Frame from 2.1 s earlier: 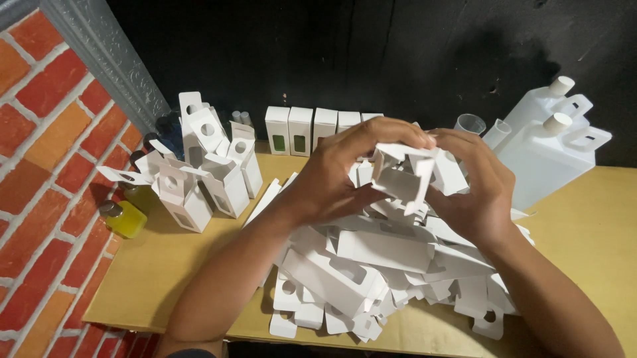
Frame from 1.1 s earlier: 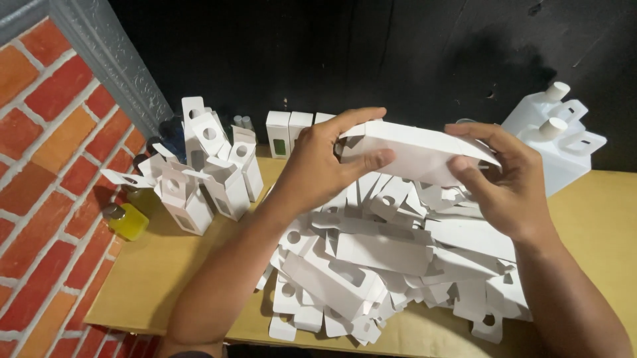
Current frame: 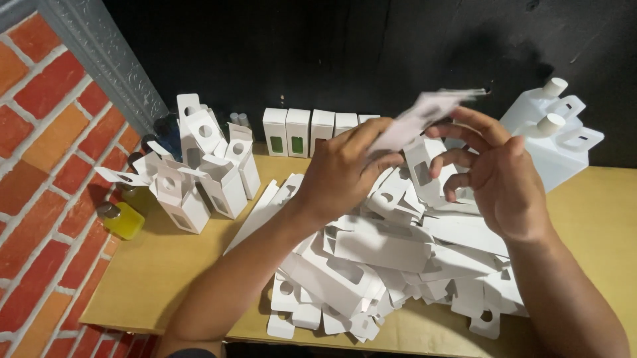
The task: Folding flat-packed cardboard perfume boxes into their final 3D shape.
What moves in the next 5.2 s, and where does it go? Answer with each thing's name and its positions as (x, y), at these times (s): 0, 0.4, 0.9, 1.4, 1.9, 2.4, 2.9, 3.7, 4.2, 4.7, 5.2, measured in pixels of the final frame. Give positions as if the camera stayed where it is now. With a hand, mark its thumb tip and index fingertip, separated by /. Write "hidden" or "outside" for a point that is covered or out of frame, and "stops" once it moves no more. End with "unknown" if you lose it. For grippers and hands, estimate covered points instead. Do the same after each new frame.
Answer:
white cardboard perfume box: (410, 123) (399, 123) (436, 142) (434, 187) (430, 188) (406, 138) (398, 164) (418, 169) (416, 162) (428, 171) (425, 173)
left hand: (403, 161)/(392, 127) (404, 154)/(387, 118) (419, 180)/(405, 109) (417, 177)/(423, 143) (412, 178)/(427, 145) (406, 172)/(400, 118) (390, 137)/(345, 107) (421, 201)/(419, 117) (419, 192)/(420, 123) (426, 191)/(443, 166) (407, 185)/(425, 164)
right hand: (519, 141)/(452, 115) (419, 168)/(428, 127) (412, 178)/(426, 157) (428, 164)/(435, 141) (418, 180)/(444, 143) (406, 184)/(441, 131) (427, 168)/(406, 159) (409, 194)/(420, 164) (413, 187)/(467, 121) (432, 194)/(499, 159) (421, 192)/(459, 173)

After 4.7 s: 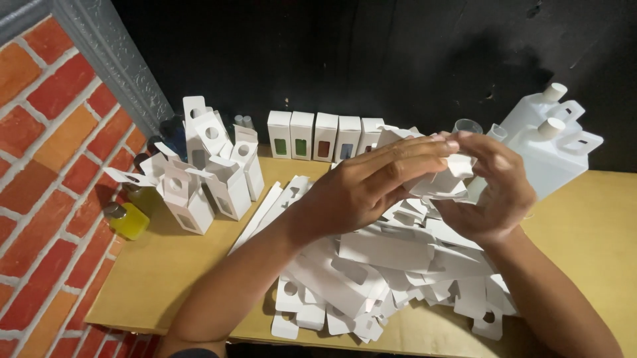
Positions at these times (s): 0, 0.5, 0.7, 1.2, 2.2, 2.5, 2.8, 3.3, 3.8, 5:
white cardboard perfume box: (430, 171) (427, 173) (437, 185) (453, 215) (438, 214) (436, 214) (437, 212) (424, 213) (424, 219) (439, 220)
left hand: (428, 190)/(445, 166) (409, 186)/(427, 164) (424, 197)/(436, 183) (440, 230)/(462, 206) (431, 233)/(449, 202) (427, 235)/(440, 208) (422, 234)/(443, 205) (412, 231)/(435, 220) (413, 229)/(429, 212) (424, 237)/(442, 220)
right hand: (434, 194)/(499, 159) (423, 192)/(460, 173) (430, 196)/(466, 179) (436, 219)/(486, 200) (432, 220)/(451, 213) (431, 219)/(448, 209) (433, 221)/(448, 214) (421, 226)/(432, 217) (413, 228)/(428, 213) (422, 228)/(462, 219)

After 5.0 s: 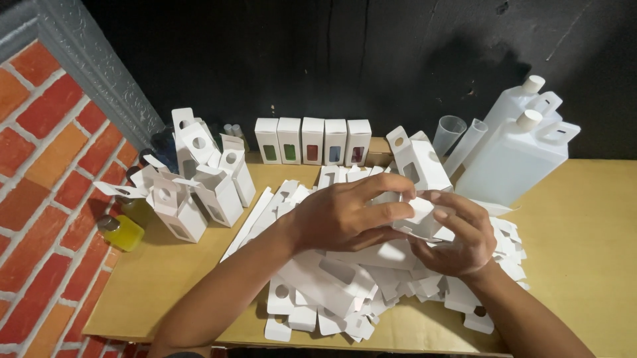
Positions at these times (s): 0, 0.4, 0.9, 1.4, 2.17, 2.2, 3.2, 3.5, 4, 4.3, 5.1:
white cardboard perfume box: (418, 216) (420, 214) (422, 214) (416, 218) (406, 199) (404, 199) (418, 210) (428, 209) (434, 210) (428, 207) (423, 206)
left hand: (403, 233)/(418, 215) (404, 231)/(417, 213) (406, 235)/(417, 210) (424, 245)/(430, 207) (382, 217)/(417, 172) (381, 217)/(416, 171) (399, 211)/(421, 184) (407, 209)/(412, 183) (421, 227)/(433, 207) (417, 238)/(416, 238) (420, 238)/(416, 227)
right hand: (406, 224)/(441, 213) (409, 229)/(450, 223) (407, 227)/(441, 230) (409, 237)/(445, 223) (409, 230)/(473, 207) (407, 230)/(478, 204) (417, 233)/(432, 191) (427, 239)/(452, 193) (429, 218)/(475, 185) (425, 230)/(485, 252) (430, 241)/(435, 257)

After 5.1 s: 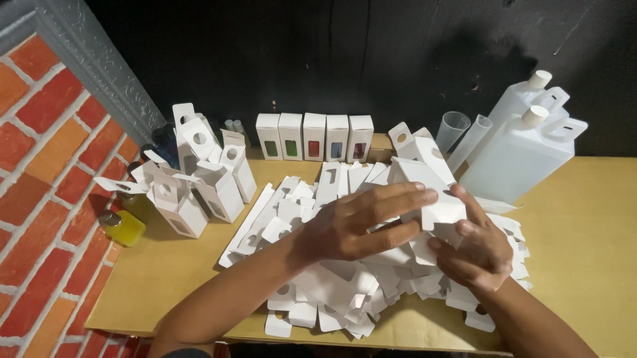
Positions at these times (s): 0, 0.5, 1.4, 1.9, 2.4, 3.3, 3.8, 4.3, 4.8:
white cardboard perfume box: (426, 203) (426, 201) (415, 205) (417, 204) (419, 209) (418, 204) (417, 202) (417, 201) (412, 188)
left hand: (422, 235)/(418, 224) (420, 219)/(437, 231) (412, 225)/(403, 234) (410, 234)/(407, 232) (418, 235)/(425, 237) (415, 221)/(418, 224) (416, 216)/(414, 219) (411, 220)/(418, 226) (413, 219)/(424, 207)
right hand: (432, 239)/(437, 254) (442, 223)/(441, 248) (436, 228)/(443, 236) (434, 246)/(458, 231) (430, 235)/(441, 225) (433, 216)/(429, 231) (433, 214)/(426, 227) (444, 222)/(450, 236) (425, 229)/(437, 235)

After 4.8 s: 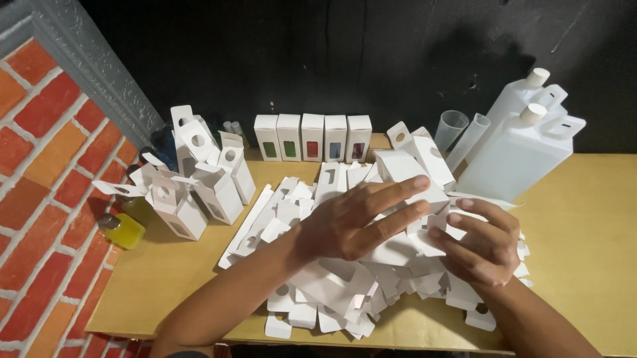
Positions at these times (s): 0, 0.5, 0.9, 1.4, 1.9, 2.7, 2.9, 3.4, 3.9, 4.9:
white cardboard perfume box: (410, 189) (400, 177) (395, 181) (394, 193) stops
right hand: (424, 230)/(436, 235) (412, 249)/(457, 216) (426, 229)/(438, 229) (430, 237)/(440, 238) (420, 231)/(434, 227) (414, 240)/(432, 236) (413, 236)/(428, 238) (409, 243)/(432, 230) (413, 237)/(430, 228) (417, 241)/(437, 243)

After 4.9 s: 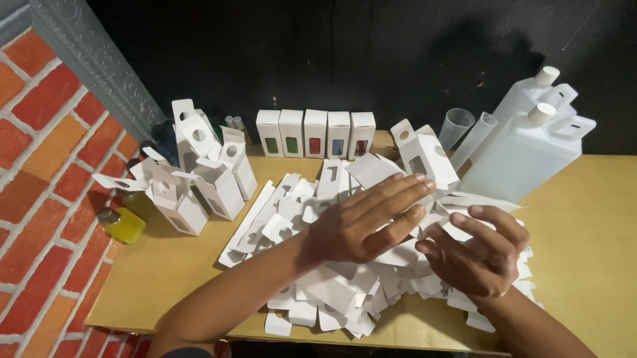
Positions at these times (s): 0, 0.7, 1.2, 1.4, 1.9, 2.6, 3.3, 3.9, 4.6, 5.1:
white cardboard perfume box: (394, 193) (403, 194) (410, 181) (418, 166) (438, 175) (458, 199) (165, 218) (166, 225) stops
white cardboard perfume box: (390, 257) (390, 257) (390, 257) (390, 257) (390, 257) (374, 248) (363, 241) (370, 235) (378, 220) (391, 198)
left hand: (417, 225)/(422, 216) (424, 227)/(425, 206) (407, 208)/(401, 153) (395, 186)/(390, 119) (388, 193)/(390, 143) (427, 215)/(440, 186) (191, 240)/(148, 229) (196, 245)/(117, 238) (354, 232)/(343, 197) (389, 232)/(376, 171)
right hand: (421, 242)/(442, 244) (414, 238)/(444, 218) (402, 206)/(456, 168) (420, 196)/(482, 154) (422, 211)/(489, 157) (431, 223)/(484, 168) (377, 246)/(375, 220) (377, 262)/(371, 208) (385, 230)/(384, 196) (403, 218)/(427, 175)

